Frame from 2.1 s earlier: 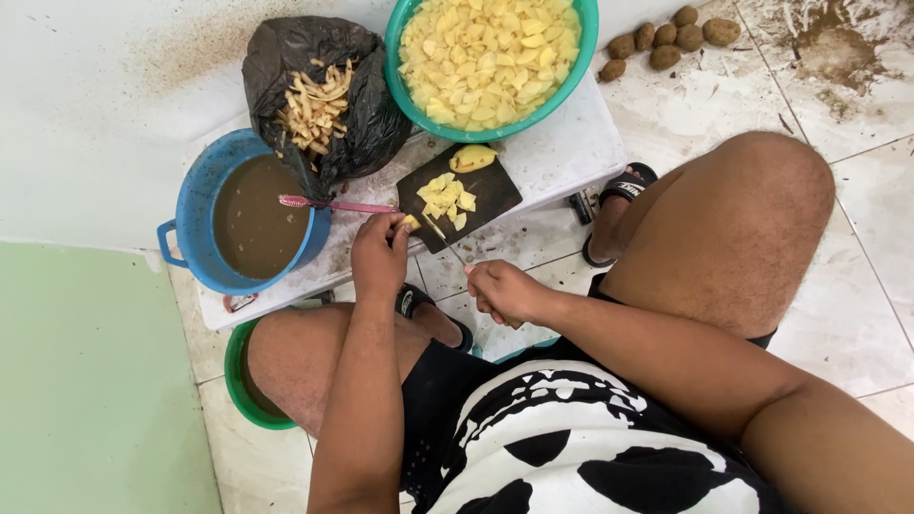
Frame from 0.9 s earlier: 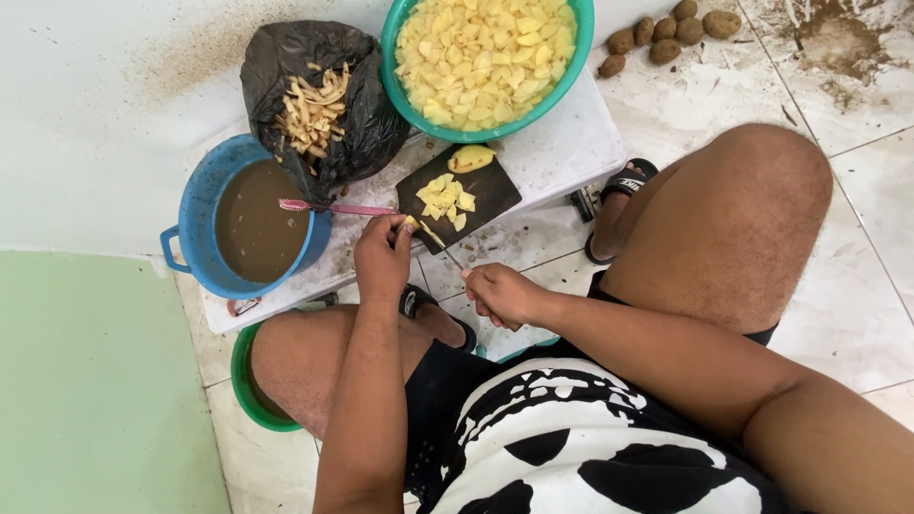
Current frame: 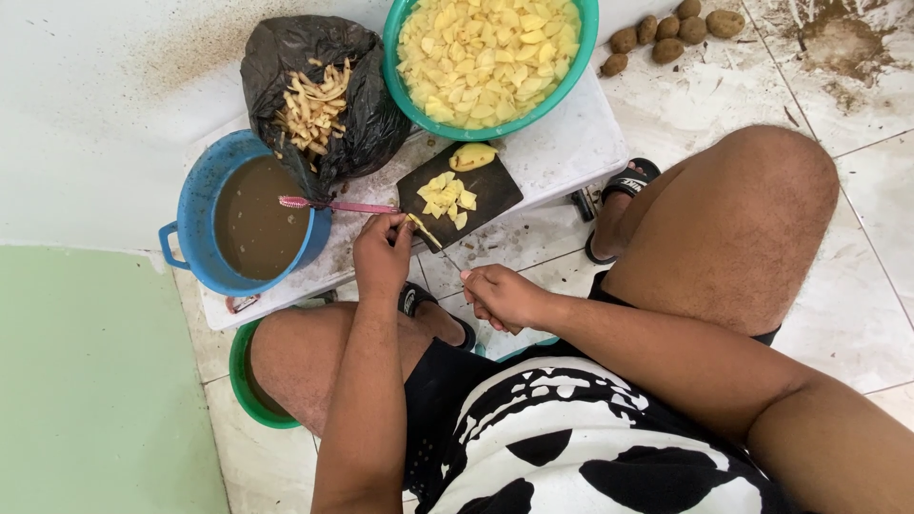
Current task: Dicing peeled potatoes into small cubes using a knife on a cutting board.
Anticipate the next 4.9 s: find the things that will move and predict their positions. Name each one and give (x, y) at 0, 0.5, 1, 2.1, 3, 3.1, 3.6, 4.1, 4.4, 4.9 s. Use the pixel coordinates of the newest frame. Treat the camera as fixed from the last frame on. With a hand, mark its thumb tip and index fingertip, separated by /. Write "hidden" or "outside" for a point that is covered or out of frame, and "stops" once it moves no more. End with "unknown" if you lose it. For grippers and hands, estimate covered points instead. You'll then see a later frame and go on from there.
right hand: (472, 276)/(471, 303) (469, 274)/(473, 303) (469, 274)/(472, 302) (472, 267)/(472, 290) (460, 262)/(464, 289) (459, 262)/(463, 290) (473, 263)/(474, 286) (470, 265)/(473, 291) (470, 270)/(472, 294) (462, 260)/(469, 286)

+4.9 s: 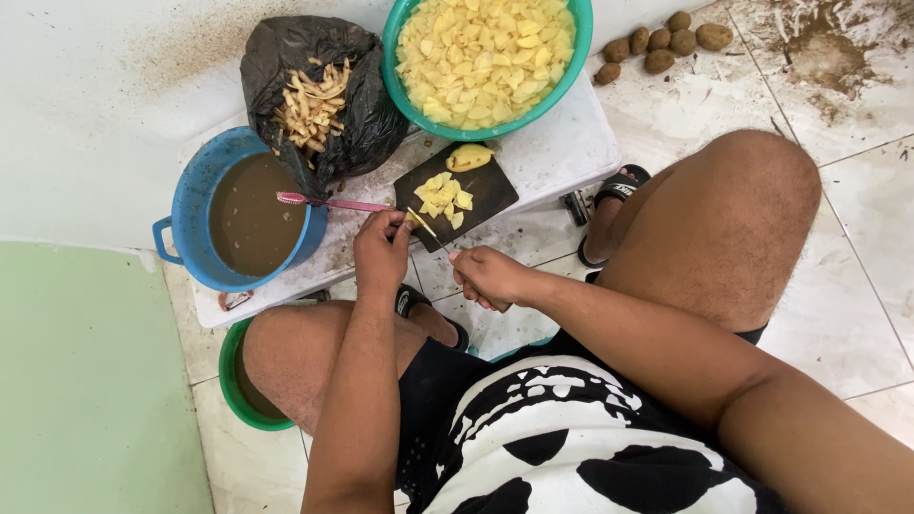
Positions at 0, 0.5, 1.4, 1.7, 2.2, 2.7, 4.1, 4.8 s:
kitchen knife with dark handle: (443, 246) (454, 236) (476, 179) (448, 135) (489, 78) (472, 84) (427, 273) (438, 287)
small peeled potato wedge: (410, 218) (410, 219) (406, 207) (406, 207) (406, 207) (406, 207) (406, 256) (404, 262)
left hand: (410, 225)/(406, 222) (406, 222)/(397, 207) (502, 280)/(500, 274) (479, 197)/(480, 194) unknown
right hand: (457, 259)/(462, 285) (475, 255)/(476, 278) (515, 205)/(531, 200) (474, 169)/(484, 162) (494, 124)/(494, 122) (485, 143)/(495, 147) (453, 289)/(457, 322) (460, 297)/(468, 334)

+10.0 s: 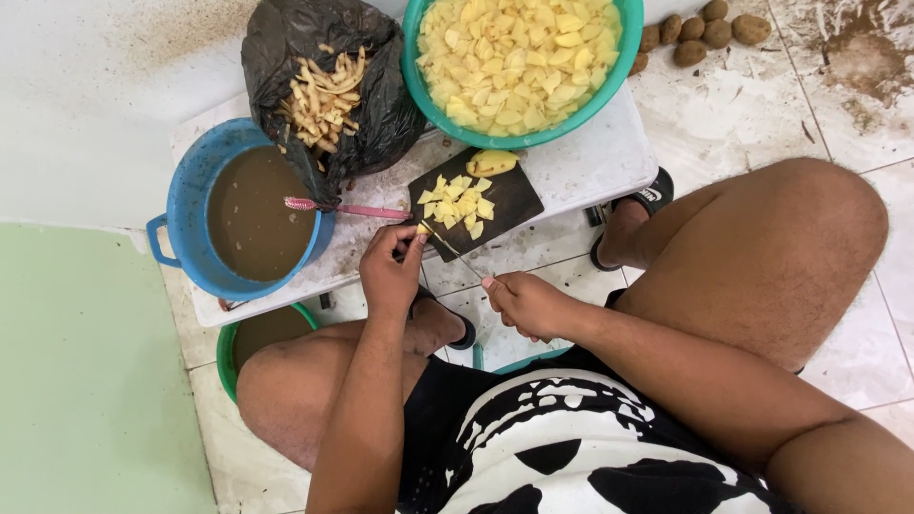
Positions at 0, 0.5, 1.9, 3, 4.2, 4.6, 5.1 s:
kitchen knife with dark handle: (468, 264) (466, 255) (459, 257) (515, 221) outside (547, 127) (495, 239)
small peeled potato wedge: (421, 230) (421, 230) (416, 228) hidden hidden (437, 233) (434, 213)
left hand: (420, 237)/(415, 232) (420, 237)/(415, 232) (413, 236)/(407, 229) (501, 244)/(473, 198) (442, 233)/(430, 210) (447, 236)/(424, 213) (438, 226)/(428, 215)
right hand: (496, 282)/(500, 315) (491, 270)/(501, 300) (483, 274)/(491, 303) (540, 242)/(560, 234) (745, 28)/outside (571, 180)/(594, 174) (512, 250)/(509, 274)

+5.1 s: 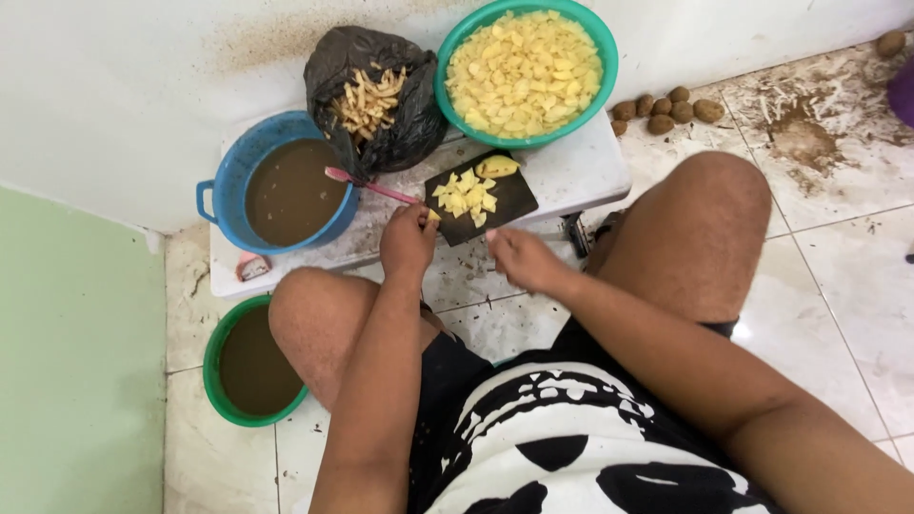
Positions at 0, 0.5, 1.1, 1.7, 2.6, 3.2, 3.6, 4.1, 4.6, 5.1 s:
kitchen knife with dark handle: (483, 228) (467, 242) (469, 241) (465, 234) (468, 237) (465, 237) (467, 238) (465, 241) (464, 240) (459, 234)
right hand: (497, 238)/(492, 261) (487, 254)/(485, 281) (486, 256)/(489, 283) (486, 247)/(488, 276) (488, 250)/(493, 280) (483, 250)/(487, 279) (487, 250)/(489, 278) (482, 250)/(488, 281) (481, 250)/(487, 281) (481, 245)/(485, 274)

